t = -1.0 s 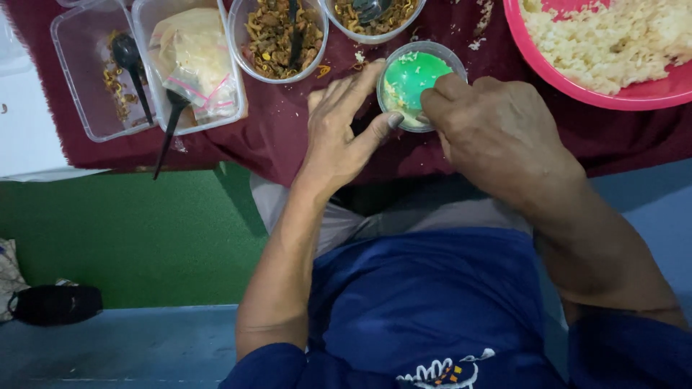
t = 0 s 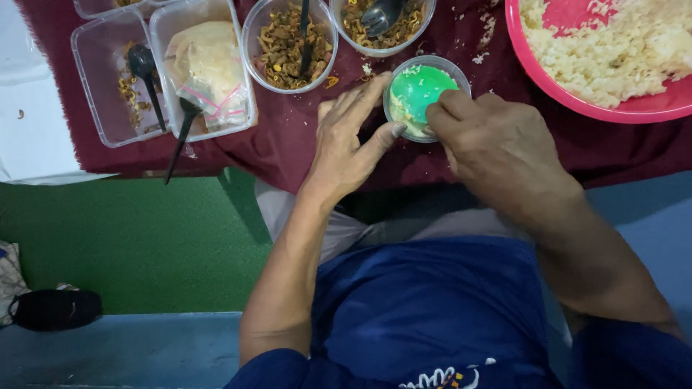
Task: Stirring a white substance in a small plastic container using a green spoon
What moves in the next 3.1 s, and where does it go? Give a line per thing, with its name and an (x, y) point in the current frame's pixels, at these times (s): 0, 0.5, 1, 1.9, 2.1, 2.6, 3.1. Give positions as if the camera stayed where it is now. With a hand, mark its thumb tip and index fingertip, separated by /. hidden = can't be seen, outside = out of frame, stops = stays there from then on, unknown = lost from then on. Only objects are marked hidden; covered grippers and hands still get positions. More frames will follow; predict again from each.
green plastic spoon: (424, 92) (433, 69) (436, 96) (424, 95) (423, 95) (450, 67) (455, 58)
left hand: (401, 127)/(388, 75) (405, 136)/(370, 66) (411, 145)/(381, 69) (406, 138)/(391, 78) (404, 137)/(389, 78) (404, 133)/(384, 75) (401, 138)/(369, 71)
right hand: (449, 131)/(444, 124) (440, 113)/(440, 94) (463, 149)/(442, 124) (449, 135)/(445, 129) (448, 133)/(445, 125) (455, 112)/(458, 95) (466, 100)/(464, 88)

